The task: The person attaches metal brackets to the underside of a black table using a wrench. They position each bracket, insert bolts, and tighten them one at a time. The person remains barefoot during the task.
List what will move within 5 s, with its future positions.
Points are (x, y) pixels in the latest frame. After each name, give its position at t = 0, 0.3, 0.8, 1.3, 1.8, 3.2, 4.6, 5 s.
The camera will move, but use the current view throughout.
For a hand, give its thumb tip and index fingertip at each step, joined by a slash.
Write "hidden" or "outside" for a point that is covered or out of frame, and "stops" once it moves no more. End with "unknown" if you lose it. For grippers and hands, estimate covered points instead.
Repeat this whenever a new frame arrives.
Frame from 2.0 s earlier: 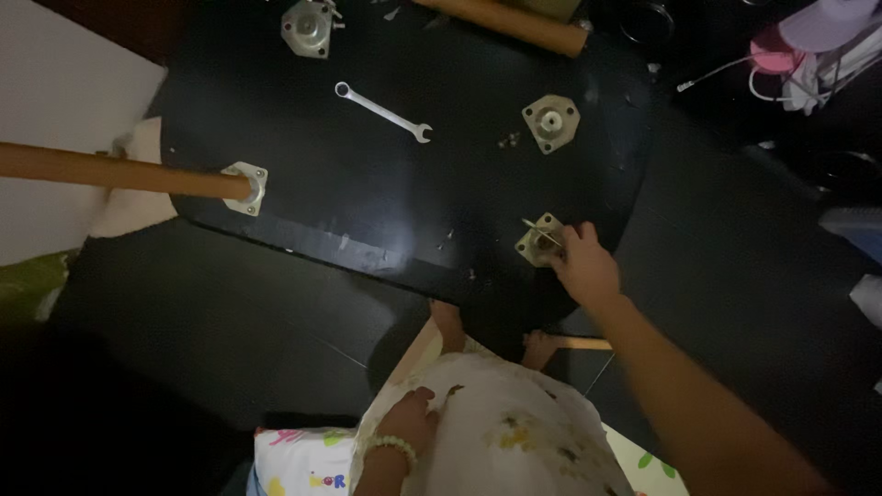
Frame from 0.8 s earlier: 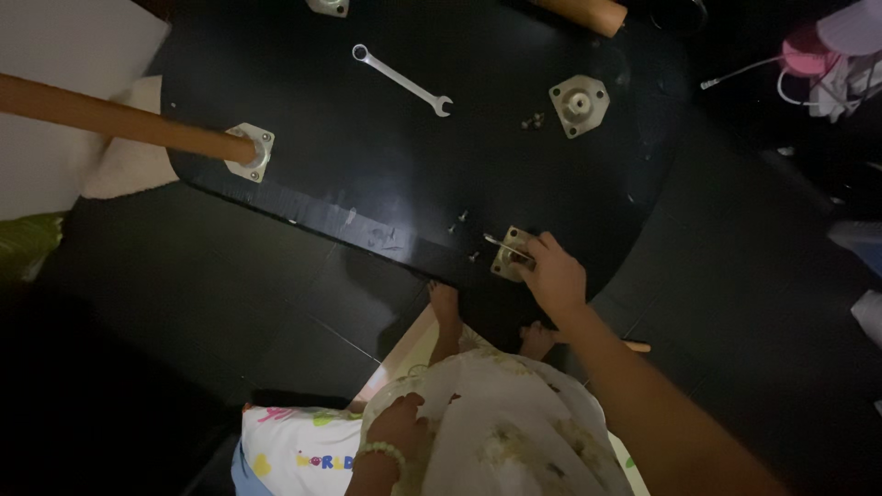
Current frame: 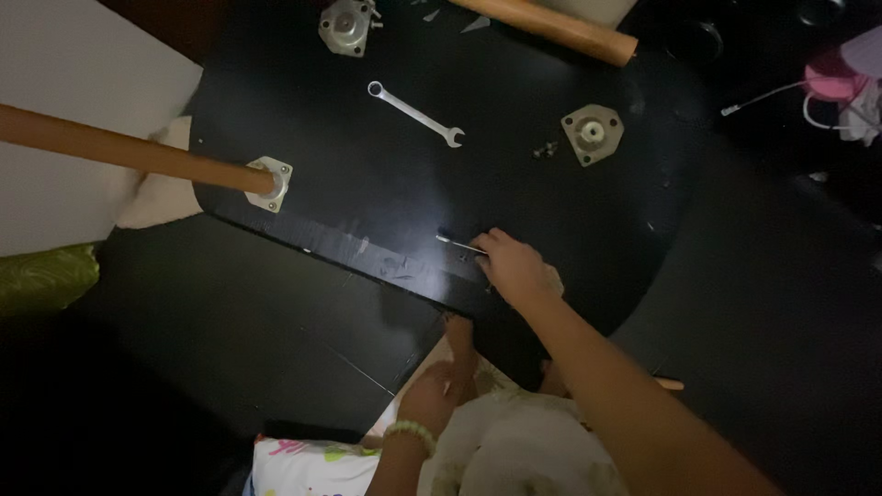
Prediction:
small silver wrench: (471, 248) (535, 215) (545, 234) (522, 234) (502, 250) (540, 261) (539, 248) (545, 249)
metal leg bracket: (551, 281) (551, 281) (549, 261) (535, 257) (508, 255) (496, 264) (482, 271) (479, 266)
small metal bolt: (500, 243) (516, 244) hidden hidden hidden (518, 252) (516, 245) (517, 240)
left hand: (458, 381)/(453, 369) (476, 370)/(462, 332) (533, 312)/(525, 274) (530, 315)/(523, 286) (571, 346)/(524, 276) (543, 332)/(529, 275) (554, 322)/(544, 273) (547, 320)/(543, 270)
right hand: (481, 262)/(477, 246) (519, 243)/(515, 236) (536, 258)/(535, 255) (525, 256)/(523, 252) (526, 257)/(520, 251) (570, 283)/(545, 257) (535, 251)/(538, 246) (540, 241)/(539, 250)

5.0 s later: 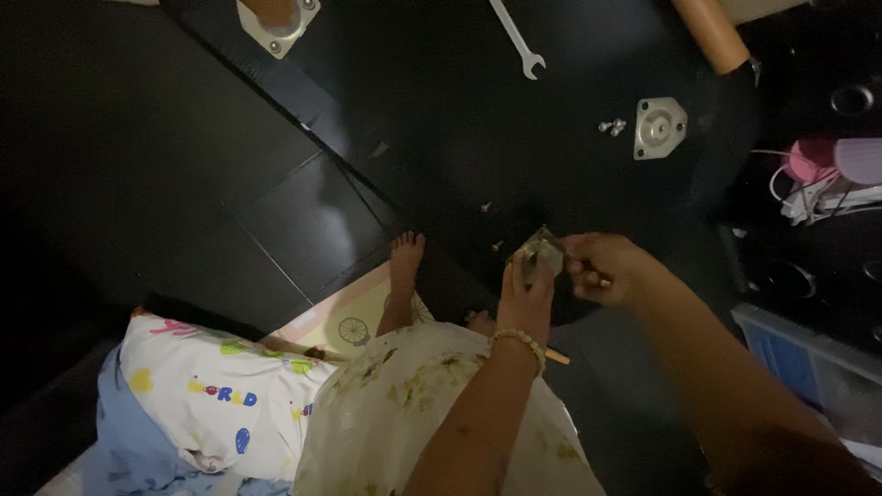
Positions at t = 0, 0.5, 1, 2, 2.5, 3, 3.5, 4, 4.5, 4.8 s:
small silver wrench: (568, 252) (557, 245) (571, 246) (568, 247) (560, 246) (569, 244) (568, 249) (567, 254) (561, 237) (583, 240)
right hand: (570, 243)/(558, 250) (579, 271)/(577, 247) (580, 242)/(572, 233) (571, 240)/(565, 241) (588, 275)/(579, 251) (581, 243)/(576, 236) (593, 269)/(579, 239) (584, 267)/(579, 253) (592, 272)/(580, 238) (598, 225)/(587, 228)

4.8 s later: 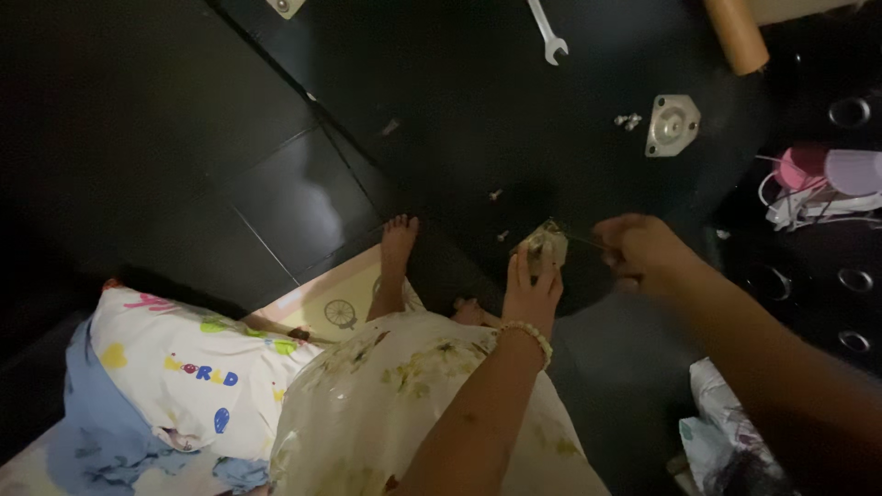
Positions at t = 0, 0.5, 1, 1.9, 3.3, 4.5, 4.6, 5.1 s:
small silver wrench: (587, 241) (585, 246) (578, 239) (570, 226) (571, 226) (556, 212) (572, 218) (566, 227)
metal leg bracket: (544, 247) (547, 249) (546, 246) (546, 244) (544, 240) (534, 231) stops
small metal bolt: (550, 225) (553, 227) (552, 224) (552, 222) (550, 218) (538, 211) stops
left hand: (540, 321)/(558, 269) (544, 312)/(559, 269) (549, 307)/(560, 268) (537, 305)/(560, 269) (538, 307)/(554, 264) (532, 295)/(546, 251) (529, 297)/(546, 252) (524, 298)/(547, 255)
right hand: (605, 227)/(592, 229) (601, 257)/(609, 251) (595, 266)/(592, 248) (600, 252)/(599, 230) (618, 256)/(593, 223) (578, 227)/(573, 210) (577, 214)/(577, 197) (590, 242)/(589, 232)

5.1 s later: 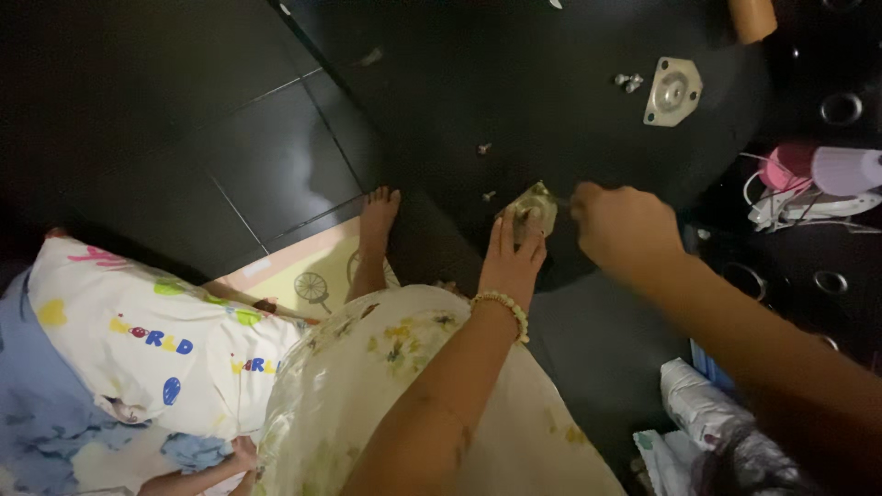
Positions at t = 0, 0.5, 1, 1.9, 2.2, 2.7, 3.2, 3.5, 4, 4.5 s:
small silver wrench: (565, 204) (566, 198) (568, 192) (563, 202) (567, 205) (571, 211) (567, 219) (565, 225) (561, 234) (571, 232)
metal leg bracket: (532, 211) (531, 211) (532, 210) (537, 213) (537, 213) (541, 220) (541, 223) (535, 222) (532, 235) (539, 237)
small metal bolt: (540, 189) (539, 189) (540, 187) (544, 189) (545, 188) (550, 197) (560, 200) (550, 200) (543, 210) (561, 214)
left hand: (515, 278)/(541, 235) (519, 284)/(540, 237) (516, 280)/(538, 235) (520, 275)/(543, 238) (518, 280)/(543, 242) (522, 276)/(544, 246) (518, 286)/(543, 245) (503, 291)/(536, 245) (502, 295)/(536, 253) (505, 300)/(533, 265)
right hand: (589, 220)/(589, 211) (589, 219)/(590, 204) (577, 197)/(584, 202) (606, 242)/(597, 216) (596, 243)/(578, 211) (597, 235)/(584, 216) (605, 243)/(586, 207) (590, 235)/(590, 217) (564, 268)/(577, 237) (584, 269)/(590, 253)

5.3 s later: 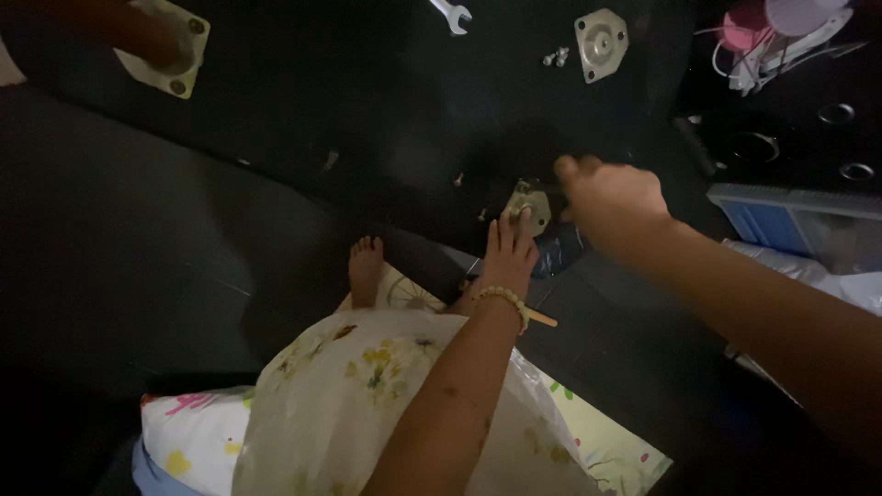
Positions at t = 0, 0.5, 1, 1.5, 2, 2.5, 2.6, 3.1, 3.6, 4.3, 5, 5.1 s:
small silver wrench: (551, 189) (554, 201) (543, 192) (538, 189) (549, 187) (544, 186) (546, 192) (549, 189) (550, 187) (535, 170) (510, 182) (512, 171)
right hand: (567, 219)/(573, 175) (563, 208)/(563, 214) (578, 224)/(558, 196) (571, 223)/(563, 202) (583, 214)/(565, 193) (589, 230)/(582, 204) (581, 225)/(581, 204) (573, 211)/(554, 176) (566, 198)/(573, 190) (535, 193)/(549, 177) (518, 185)/(534, 178) (518, 183)/(533, 183)

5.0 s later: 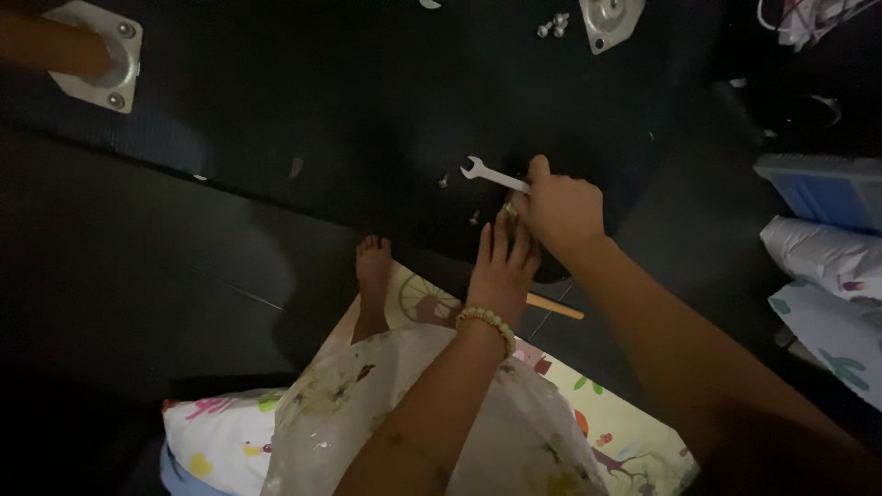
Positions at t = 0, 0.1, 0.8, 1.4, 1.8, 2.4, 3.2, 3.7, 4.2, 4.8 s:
small silver wrench: (510, 182) (511, 169) (506, 175) (510, 178) (513, 173) (515, 162) (534, 157) (509, 168) (511, 170) (529, 161)

